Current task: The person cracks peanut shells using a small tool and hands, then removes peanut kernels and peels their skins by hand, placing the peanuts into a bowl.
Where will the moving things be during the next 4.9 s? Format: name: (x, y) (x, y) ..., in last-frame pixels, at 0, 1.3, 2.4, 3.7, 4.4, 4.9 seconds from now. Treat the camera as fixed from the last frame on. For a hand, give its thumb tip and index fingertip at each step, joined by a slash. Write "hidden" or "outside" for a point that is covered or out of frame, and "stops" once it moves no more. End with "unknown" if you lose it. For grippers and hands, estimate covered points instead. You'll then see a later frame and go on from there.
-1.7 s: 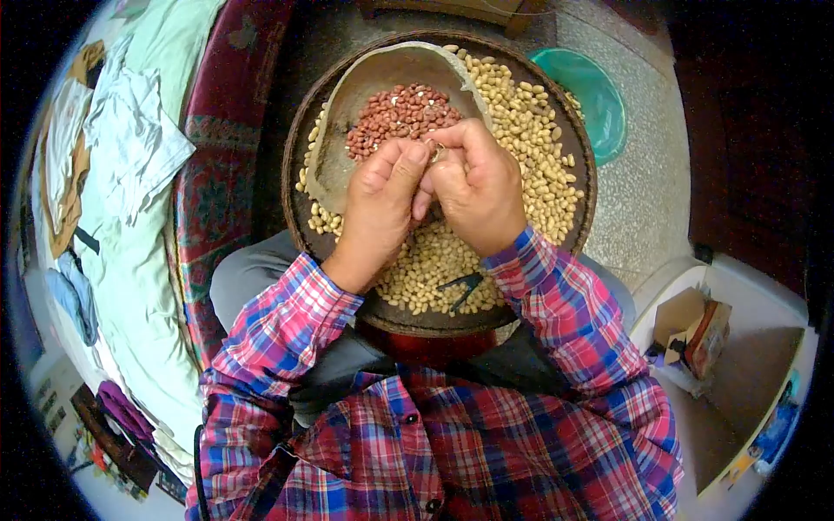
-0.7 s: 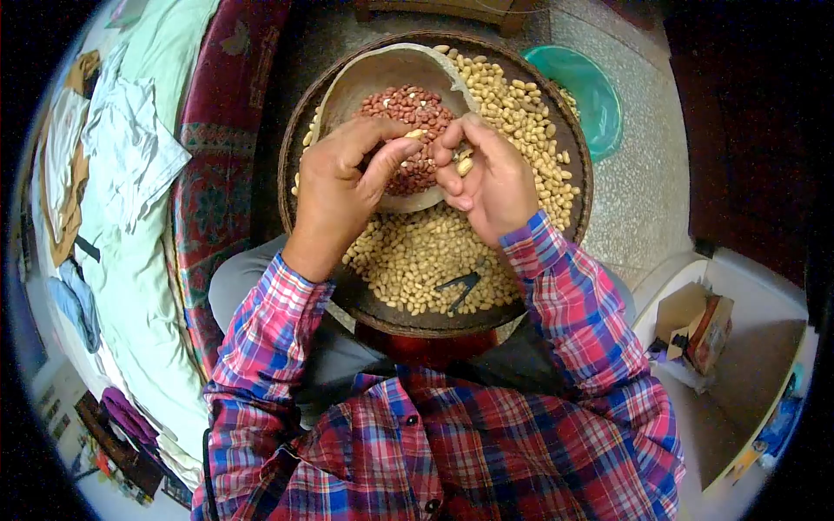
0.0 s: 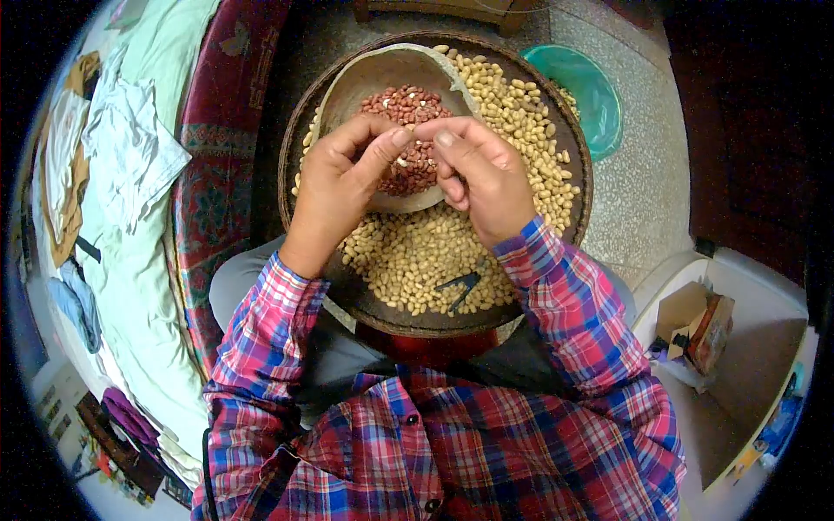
peanut pod: hidden (409, 156) (423, 151) (423, 150) (418, 148) (428, 152)
left hand: (402, 140)/(398, 145) (382, 126)/(424, 131) (407, 152)/(422, 164) (412, 150)/(427, 166) (403, 140)/(443, 143) (417, 146)/(436, 163)
right hand: (445, 135)/(423, 138) (418, 159)/(414, 143) (423, 158)/(429, 150) (427, 154)/(420, 141) (431, 150)/(420, 147) (422, 154)/(433, 148)

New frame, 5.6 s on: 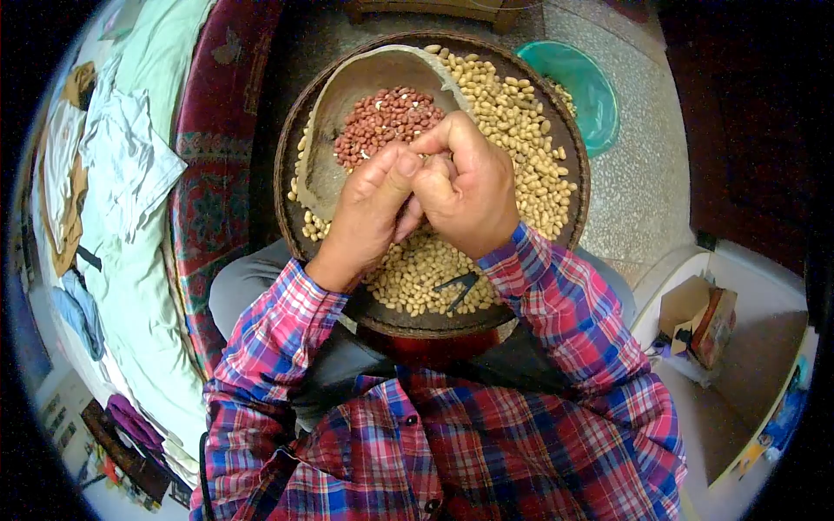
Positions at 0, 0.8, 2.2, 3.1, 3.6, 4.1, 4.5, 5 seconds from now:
peanut pod: (421, 156) (404, 153) (422, 154) (410, 140) (401, 142) (411, 151) stops
handful of empty peanut shells: hidden (451, 157) (447, 156) (467, 141) (461, 152) (457, 159) (448, 156) (450, 156)
handful of unshelled peanuts: hidden (395, 203) hidden hidden (361, 163) hidden hidden hidden
left hand: (408, 153)/(434, 171) (381, 133)/(423, 170) (412, 148)/(424, 167) (405, 143)/(405, 161) (408, 155)/(397, 155) (394, 139)/(405, 165) (408, 148)/(410, 162) (402, 147)/(421, 165)
right hand: (414, 160)/(428, 153) (411, 162)/(414, 155) (413, 154)/(426, 149) (444, 142)/(434, 136) (435, 147)/(422, 140) (422, 159)/(412, 144) (420, 155)/(413, 145) (418, 158)/(421, 154)

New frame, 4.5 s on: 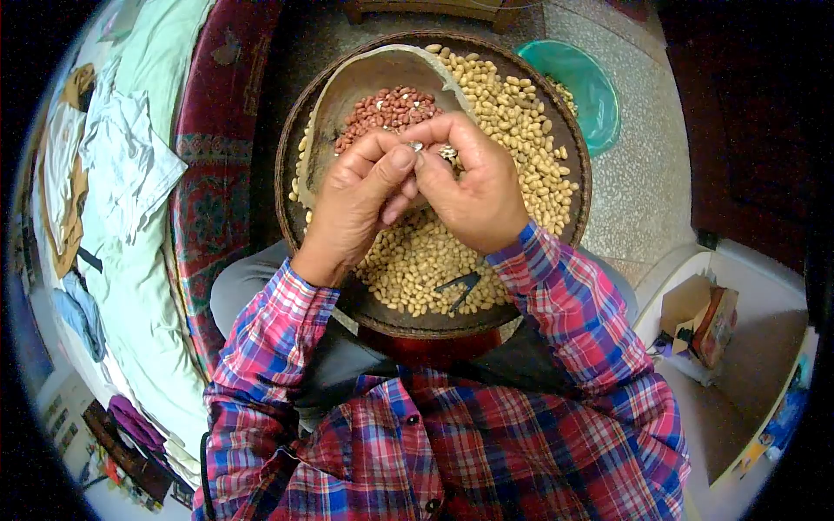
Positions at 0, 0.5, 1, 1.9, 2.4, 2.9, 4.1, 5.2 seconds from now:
handful of empty peanut shells: (448, 155) (450, 156) (470, 182) (448, 151) (441, 161) (462, 155) (463, 157) (444, 155)
left hand: (408, 147)/(410, 161) (401, 147)/(421, 164) (389, 137)/(419, 154) (393, 142)/(411, 162) (413, 156)/(422, 174) (401, 153)/(422, 184) (399, 147)/(421, 171) (409, 154)/(423, 171)
right hand: (419, 154)/(412, 144) (418, 158)/(421, 154) (452, 135)/(442, 134) (423, 153)/(419, 141) (421, 166)/(430, 154) (436, 158)/(426, 153) (422, 160)/(417, 154) (426, 154)/(431, 145)

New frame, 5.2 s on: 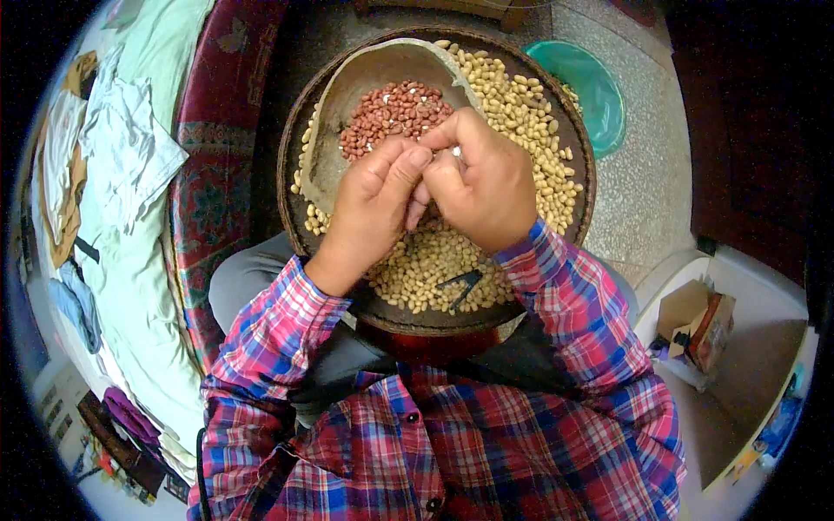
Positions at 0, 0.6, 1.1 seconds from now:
peanut pod: (431, 155) (408, 132) (413, 139)
handful of empty peanut shells: (456, 154) (462, 139) (478, 173)
left hand: (420, 151)/(433, 168) (405, 135)/(427, 128) (417, 152)/(411, 134)
right hand: (437, 152)/(443, 143) (466, 141)/(453, 135) (472, 121)/(450, 138)

